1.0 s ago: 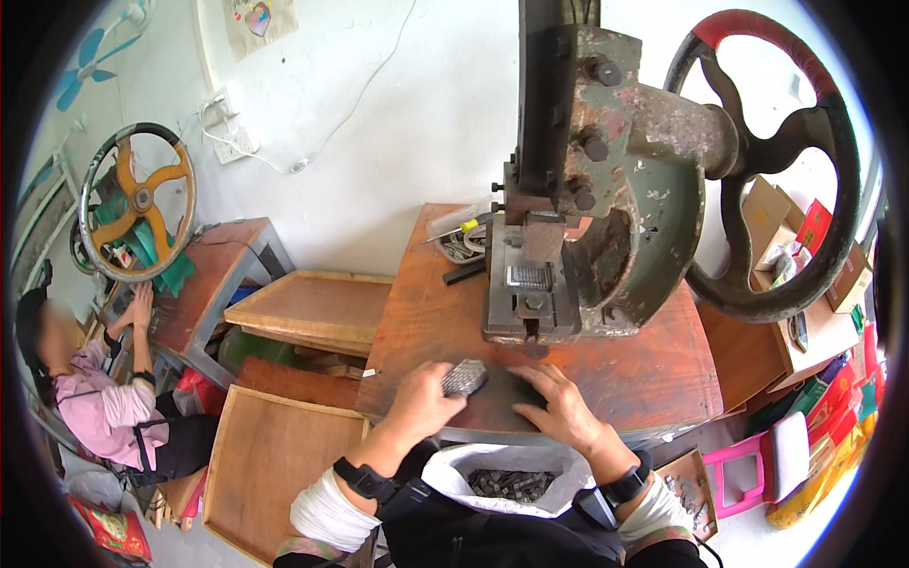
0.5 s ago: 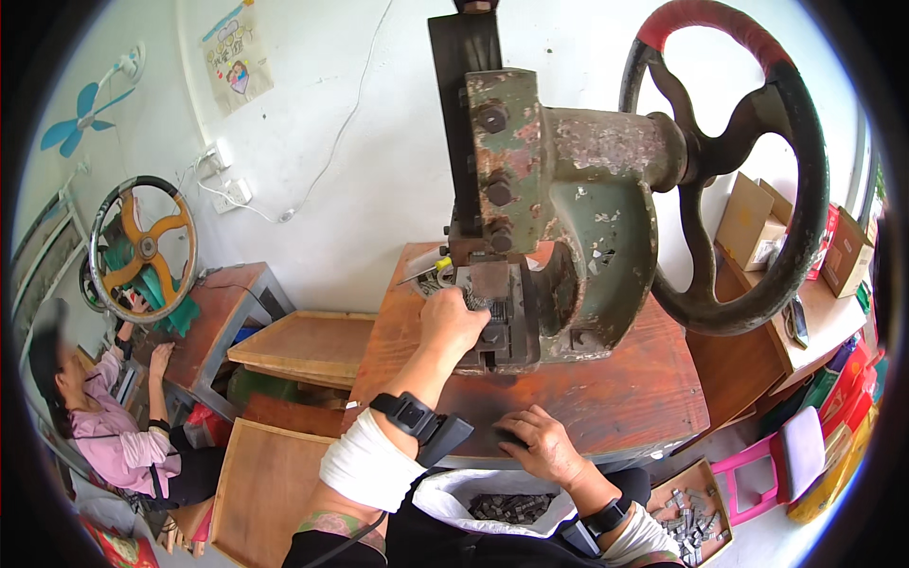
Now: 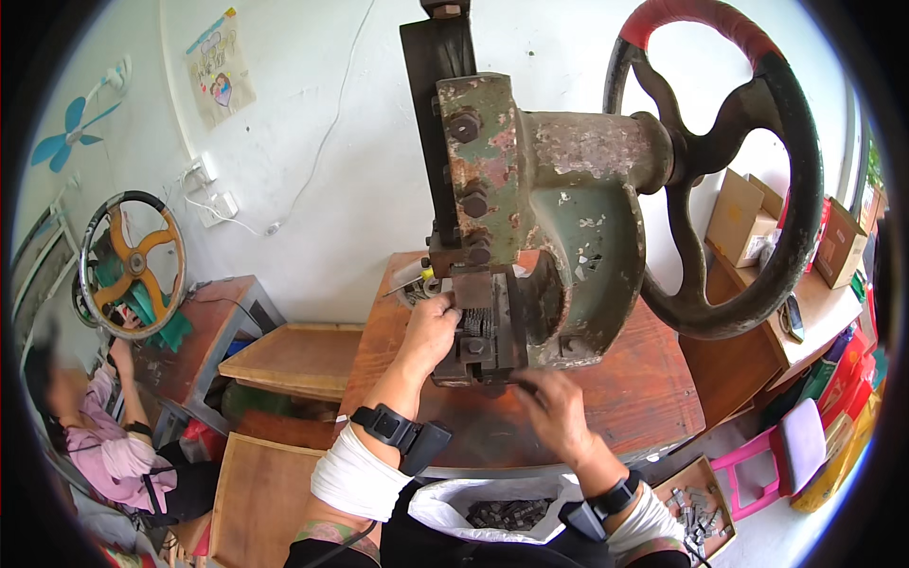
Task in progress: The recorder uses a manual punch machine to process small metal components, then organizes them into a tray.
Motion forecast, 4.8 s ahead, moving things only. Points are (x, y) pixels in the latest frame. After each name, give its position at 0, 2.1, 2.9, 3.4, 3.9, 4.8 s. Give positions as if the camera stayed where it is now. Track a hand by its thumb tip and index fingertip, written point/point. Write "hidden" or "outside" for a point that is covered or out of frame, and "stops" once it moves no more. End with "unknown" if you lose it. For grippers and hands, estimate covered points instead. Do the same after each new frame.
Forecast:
red-and-black press handwheel: (710, 163) (724, 156) (695, 174) (702, 169) (710, 165) (710, 165)
bundle of metal strips: (473, 321) (497, 316) (487, 328) (456, 306) (392, 380) (466, 431)
left hand: (457, 311)/(465, 300) (475, 330)/(472, 306) (466, 333)/(469, 308) (479, 324)/(463, 305) (399, 385)/(396, 381) (465, 453)/(446, 417)
right hand: (514, 393)/(516, 376) (720, 308)/(742, 293) (803, 263)/(795, 249) unknown

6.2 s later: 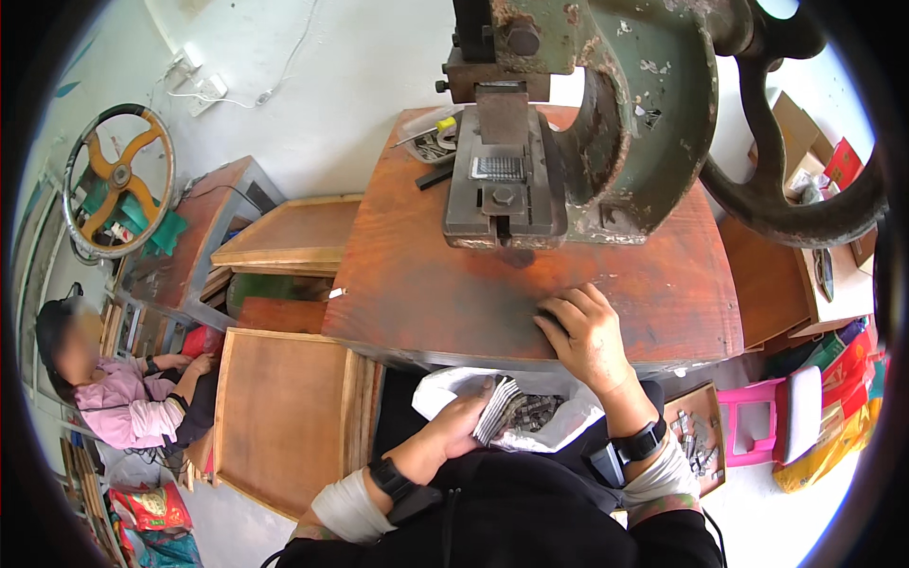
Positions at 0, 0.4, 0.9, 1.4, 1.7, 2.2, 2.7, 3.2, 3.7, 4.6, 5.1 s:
empty wooden tray: (281, 419) (281, 419) (269, 433) (181, 373) (234, 274) (288, 238) stops
left hand: (491, 380)/(510, 397) (283, 455)/(261, 452) (258, 505)/(252, 498) (154, 470)/(148, 454) (189, 306)/(183, 304) (221, 361)/(214, 355) (275, 479)/(255, 477) (328, 515)/(307, 501) (339, 519)/(331, 509) stops
right hand: (542, 319)/(549, 308) (562, 320)/(564, 309) (557, 317)/(557, 308) (554, 316)/(555, 305) (555, 316)/(555, 306) (566, 312)/(566, 302) (596, 287)/(592, 277) (400, 456)/(387, 453) (358, 518)/(354, 517) (355, 516)/(342, 520) (353, 523)/(351, 508)

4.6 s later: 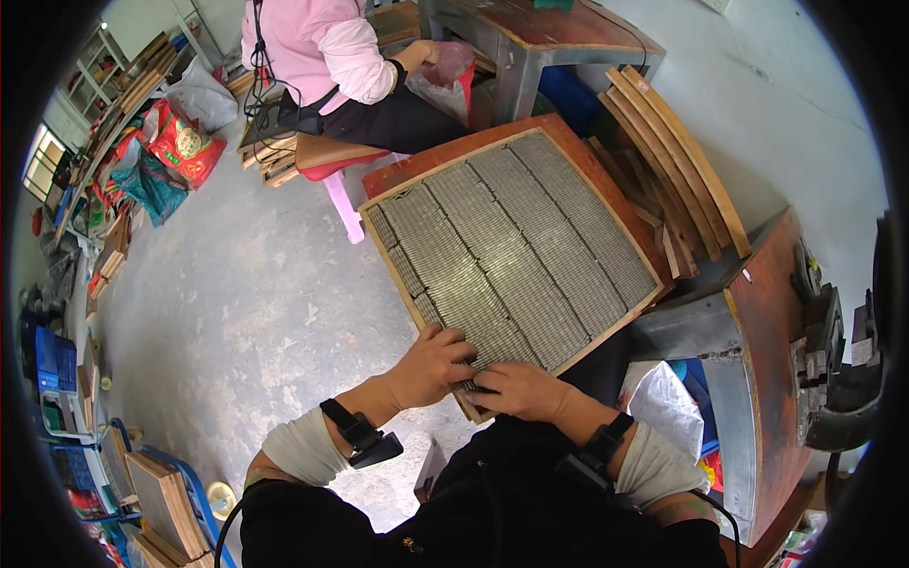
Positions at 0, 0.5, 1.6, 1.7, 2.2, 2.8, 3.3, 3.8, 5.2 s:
bundle of metal strips: hidden (471, 387) (706, 348) (768, 370) (773, 362) stops
small bunch of metal strips: hidden hidden hidden hidden hidden hidden (474, 394) (499, 358) hidden
left hand: (461, 385)/(474, 375) (460, 386)/(473, 376) (678, 351)/(693, 331) (741, 364)/(753, 349) (758, 355)/(778, 333) (455, 386)/(467, 384) (466, 392)/(464, 389) (493, 369)/(503, 350) (761, 360)/(774, 337)
right hand: (491, 405)/(473, 395) (469, 404)/(487, 390) (682, 361)/(700, 341) (743, 377)/(759, 362) (759, 377)/(771, 365) (631, 398)/(629, 388) (576, 401)/(580, 393) (567, 408)/(576, 377) (761, 382)/(781, 367)

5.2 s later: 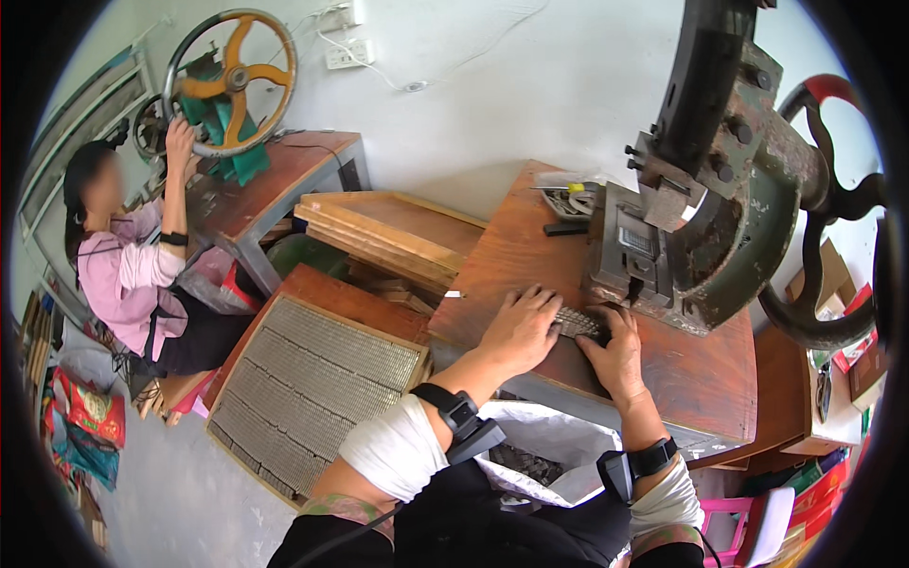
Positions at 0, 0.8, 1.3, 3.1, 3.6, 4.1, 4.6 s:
small bunch of metal strips: hidden hidden (280, 485) (288, 486) (285, 487) (298, 456) (579, 352)
left hand: (555, 328)/(555, 297) (270, 488)/(262, 472) (277, 487)/(272, 471) (285, 489)/(285, 480) (284, 492)/(284, 478) (300, 469)/(295, 453) (551, 358)/(556, 332)
right hand: (580, 341)/(590, 310) (355, 473)/(341, 463) (304, 498)/(288, 490) (301, 495)/(291, 490) (298, 500)/(293, 493) (314, 465)/(308, 448) (580, 370)/(591, 343)

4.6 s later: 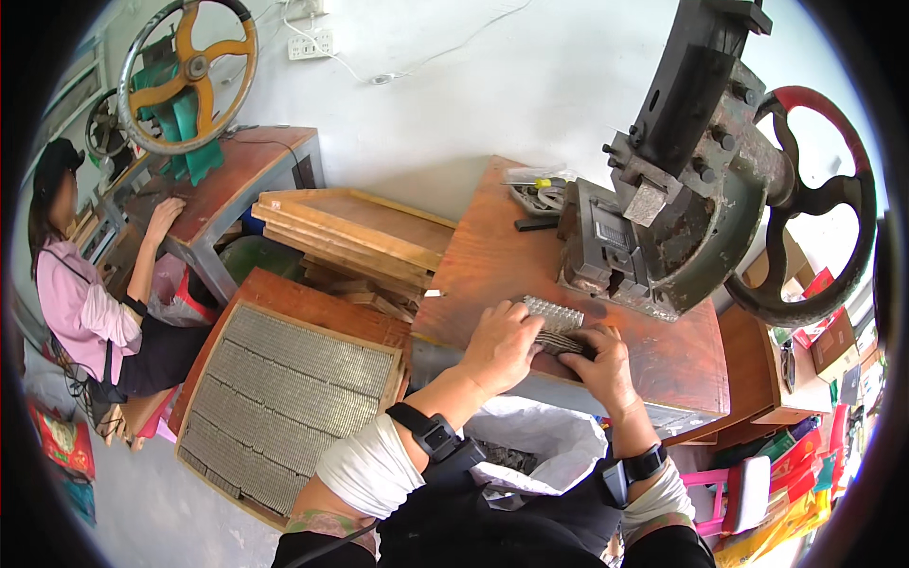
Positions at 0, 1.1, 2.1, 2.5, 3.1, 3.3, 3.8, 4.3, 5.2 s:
bundle of metal strips: (552, 312) (552, 312) (552, 312) (558, 325) (559, 331) (548, 329) (542, 328) (527, 317) (593, 238)
small bunch of metal strips: hidden (270, 513) (442, 372) hidden hidden hidden hidden hidden hidden
left hand: (535, 350)/(539, 325) (267, 518)/(267, 512) (429, 384)/(429, 370) (544, 344)/(552, 310) (537, 353)/(547, 308) (533, 356)/(542, 309) (522, 357)/(532, 313) (519, 339)/(509, 304) (582, 222)/(576, 216)
right hand: (563, 360)/(572, 333) (578, 327)/(583, 304) (542, 348)/(558, 306) (553, 344)/(558, 305) (545, 377)/(585, 317) (532, 377)/(568, 315) (545, 353)/(555, 301) (574, 362)/(586, 317) (598, 352)/(609, 327)

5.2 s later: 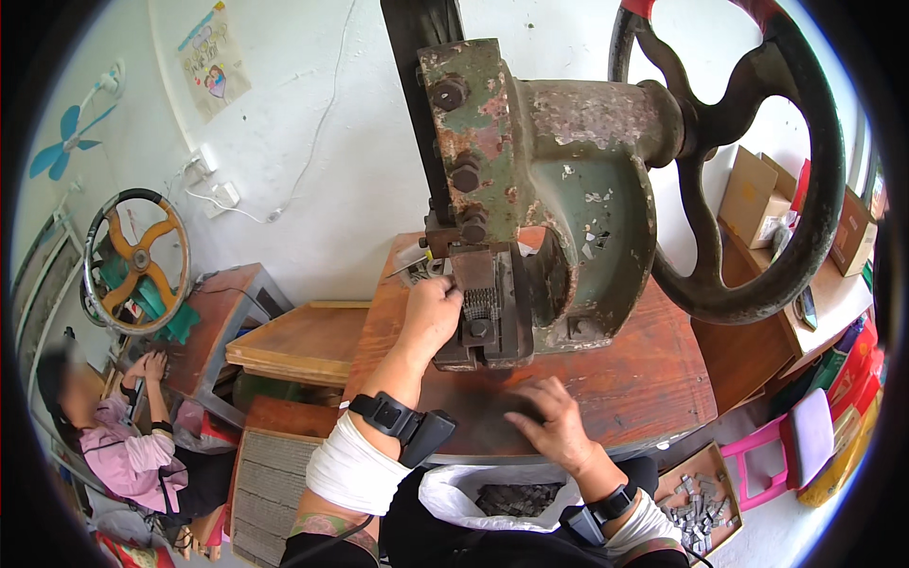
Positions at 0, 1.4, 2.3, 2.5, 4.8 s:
red-and-black press handwheel: (720, 142) (720, 142) (720, 142) (746, 132) (674, 147)
bundle of metal strips: (479, 301) (494, 301) (486, 303) (503, 298) (398, 381)
left hand: (461, 289)/(460, 281) (468, 300)/(471, 274) (465, 311)/(466, 277) (476, 310)/(476, 277) (407, 394)/(389, 380)
right hand: (512, 417)/(513, 392) (496, 319)/(512, 281) (636, 258)/(651, 225) outside/(760, 6) (769, 310)/(763, 279)

